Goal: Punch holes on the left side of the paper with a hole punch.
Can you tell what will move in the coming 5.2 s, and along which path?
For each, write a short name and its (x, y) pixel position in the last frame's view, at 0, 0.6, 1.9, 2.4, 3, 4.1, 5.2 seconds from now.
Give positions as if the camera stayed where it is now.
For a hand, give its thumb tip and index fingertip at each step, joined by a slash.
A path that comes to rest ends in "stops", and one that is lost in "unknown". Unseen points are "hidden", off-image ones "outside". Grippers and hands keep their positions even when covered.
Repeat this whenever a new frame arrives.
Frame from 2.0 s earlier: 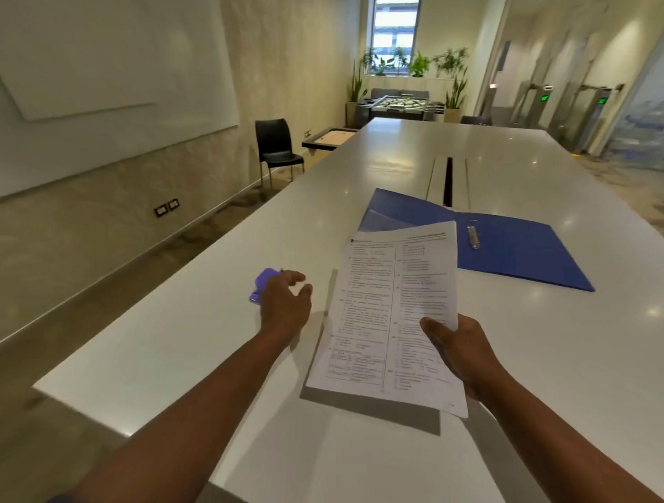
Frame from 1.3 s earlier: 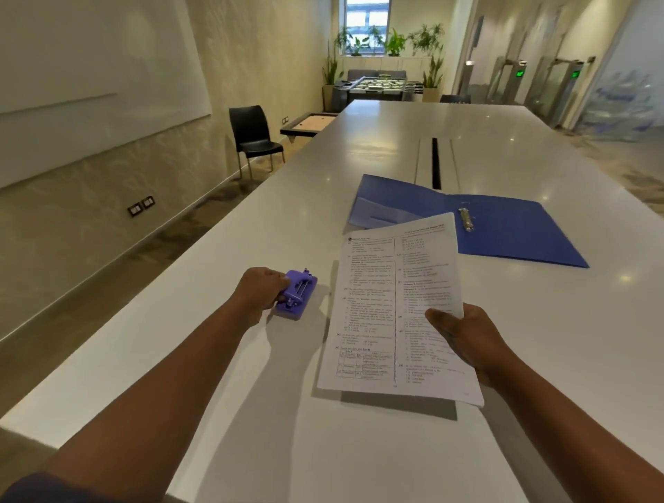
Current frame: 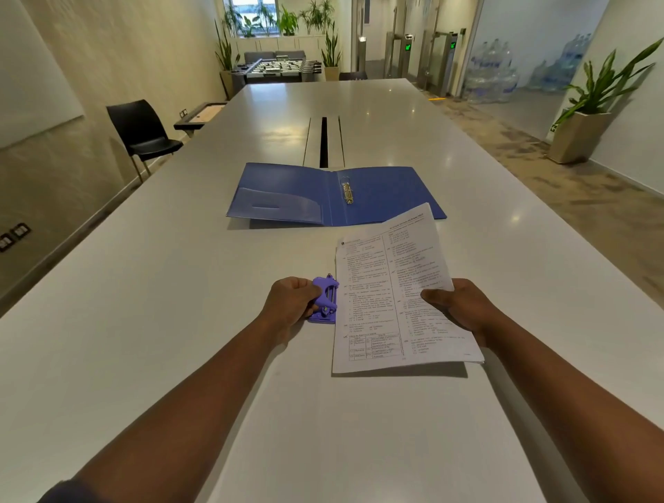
printed white paper: (395, 296) (383, 296) (383, 298) (382, 299) (385, 301) (383, 299) (506, 299)
left hand: (316, 292)/(315, 299) (317, 294)/(316, 296) (319, 291)/(317, 295) (320, 283)/(317, 293) (322, 296)/(300, 300) (329, 289)/(310, 307) (469, 290)/(466, 285)
right hand: (425, 294)/(418, 290) (412, 295)/(405, 290) (412, 299)/(405, 293) (411, 299)/(405, 294) (412, 302)/(405, 296) (413, 299)/(405, 293) (572, 300)/(558, 292)

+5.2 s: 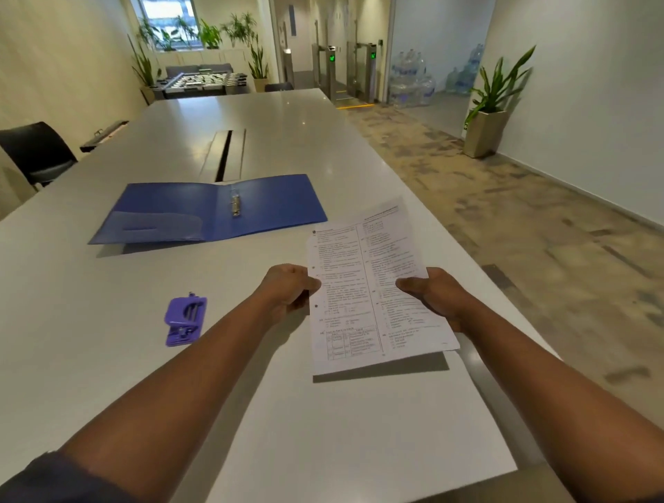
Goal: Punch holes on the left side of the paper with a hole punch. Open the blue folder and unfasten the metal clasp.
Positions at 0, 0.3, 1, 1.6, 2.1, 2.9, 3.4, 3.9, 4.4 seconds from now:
purple hole punch: (186, 318) (186, 318) (186, 318) (186, 318) (186, 318) (175, 320) (43, 323) outside outside
printed white paper: (370, 290) (402, 294) (427, 301) (425, 304) (437, 285) stops
left hand: (318, 288)/(316, 284) (358, 287)/(354, 280) (397, 289)/(382, 270) (395, 289)/(383, 277) (351, 289)/(341, 264) (162, 315)/(163, 322) (26, 320)/(36, 315) outside outside
right hand: (399, 285)/(391, 279) (446, 281)/(441, 279) (471, 287)/(477, 280) (471, 280)/(462, 282) (406, 272)/(404, 259) (173, 344)/(186, 300) (40, 350)/(61, 301) outside outside

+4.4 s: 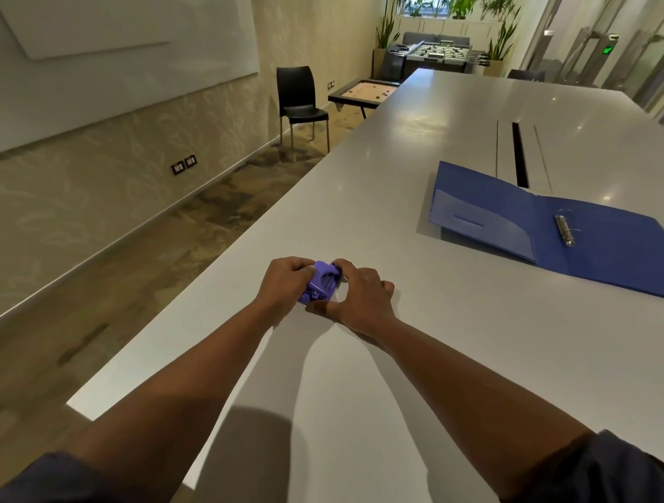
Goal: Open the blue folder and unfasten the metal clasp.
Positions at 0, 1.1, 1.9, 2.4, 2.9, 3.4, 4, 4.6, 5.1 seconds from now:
blue ring binder folder: (546, 230) (546, 230) (553, 230) (559, 244) (580, 306) (585, 352) (580, 396) stops
left hand: (311, 272)/(318, 268) (519, 329)/(517, 313) (547, 280)/(535, 252) (548, 289)/(533, 267) (566, 342)/(537, 344) (583, 412)/(541, 396) (621, 432)/(573, 413) (628, 417)/(580, 407) (625, 413)/(582, 403)
right hand: (307, 302)/(333, 266) (614, 361)/(615, 334) (603, 286)/(602, 291) (603, 304)/(607, 306) (623, 391)/(636, 398) (630, 378)/(638, 382) (629, 406)/(641, 433) (639, 424)/(661, 460) (641, 421)/(655, 442)

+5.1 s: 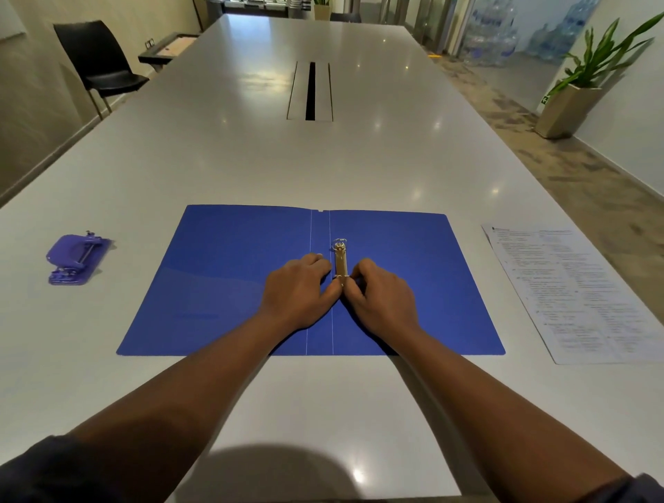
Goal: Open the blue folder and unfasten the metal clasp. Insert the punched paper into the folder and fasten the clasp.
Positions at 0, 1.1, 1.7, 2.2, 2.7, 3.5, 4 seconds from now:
printed white paper: (571, 288) (571, 288) (571, 288) (571, 288) (571, 288) (502, 290) (501, 293)
left hand: (340, 274)/(323, 279) (343, 279)/(337, 254) (348, 284)/(337, 274) (392, 286)/(372, 245) (563, 306)/(551, 279) (577, 275)/(530, 250) (538, 241)/(534, 243)
right hand: (347, 275)/(360, 286) (349, 277)/(354, 292) (354, 288)/(351, 282) (424, 285)/(416, 266) (575, 275)/(572, 268) (587, 290)/(597, 296) (586, 290)/(595, 296)

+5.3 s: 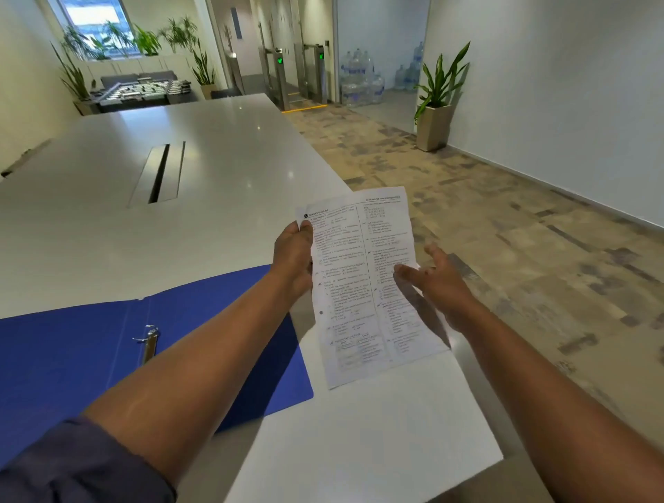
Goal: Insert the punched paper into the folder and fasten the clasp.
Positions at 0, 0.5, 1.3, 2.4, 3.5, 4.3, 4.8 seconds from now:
printed white paper: (370, 283) (314, 287) (218, 304) (204, 329) (209, 321) (210, 318) (227, 333)
left hand: (313, 224)/(323, 227) (241, 225)/(253, 226) (161, 317)/(160, 312) (149, 367)/(150, 342) (149, 320)/(154, 311) (149, 326)/(157, 316) (155, 327)/(148, 314)
right hand: (394, 266)/(422, 250) (343, 284)/(334, 270) (241, 294)/(232, 288) (211, 312)/(200, 305) (208, 302)/(199, 300) (202, 296)/(194, 296) (233, 316)/(233, 315)

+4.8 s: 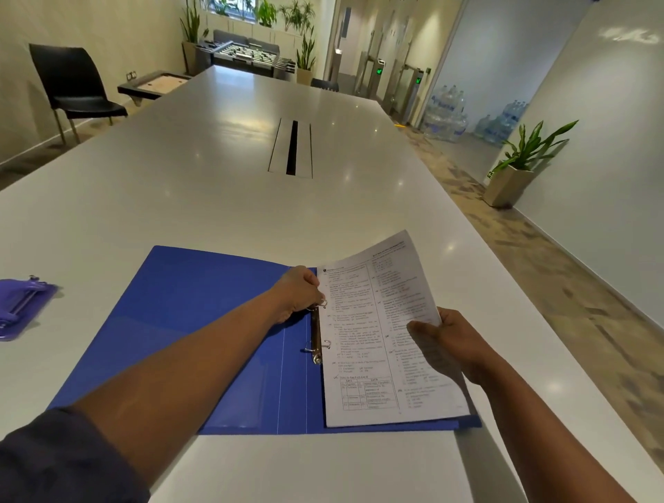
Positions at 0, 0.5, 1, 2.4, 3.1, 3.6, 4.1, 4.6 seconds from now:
printed white paper: (381, 333) (373, 344) stops
left hand: (319, 302)/(316, 288) (307, 293)/(308, 283) (300, 344)/(309, 341) (305, 348)/(300, 354) (308, 347)/(302, 351) (312, 348)/(308, 349) (311, 351)/(301, 361) (304, 352)/(298, 367)
right hand: (412, 324)/(406, 322) (405, 341)/(412, 319) (349, 342)/(344, 335) (334, 346)/(333, 361) (333, 348)/(333, 364) (331, 347)/(332, 363) (333, 349)/(332, 362) (405, 350)/(415, 335)

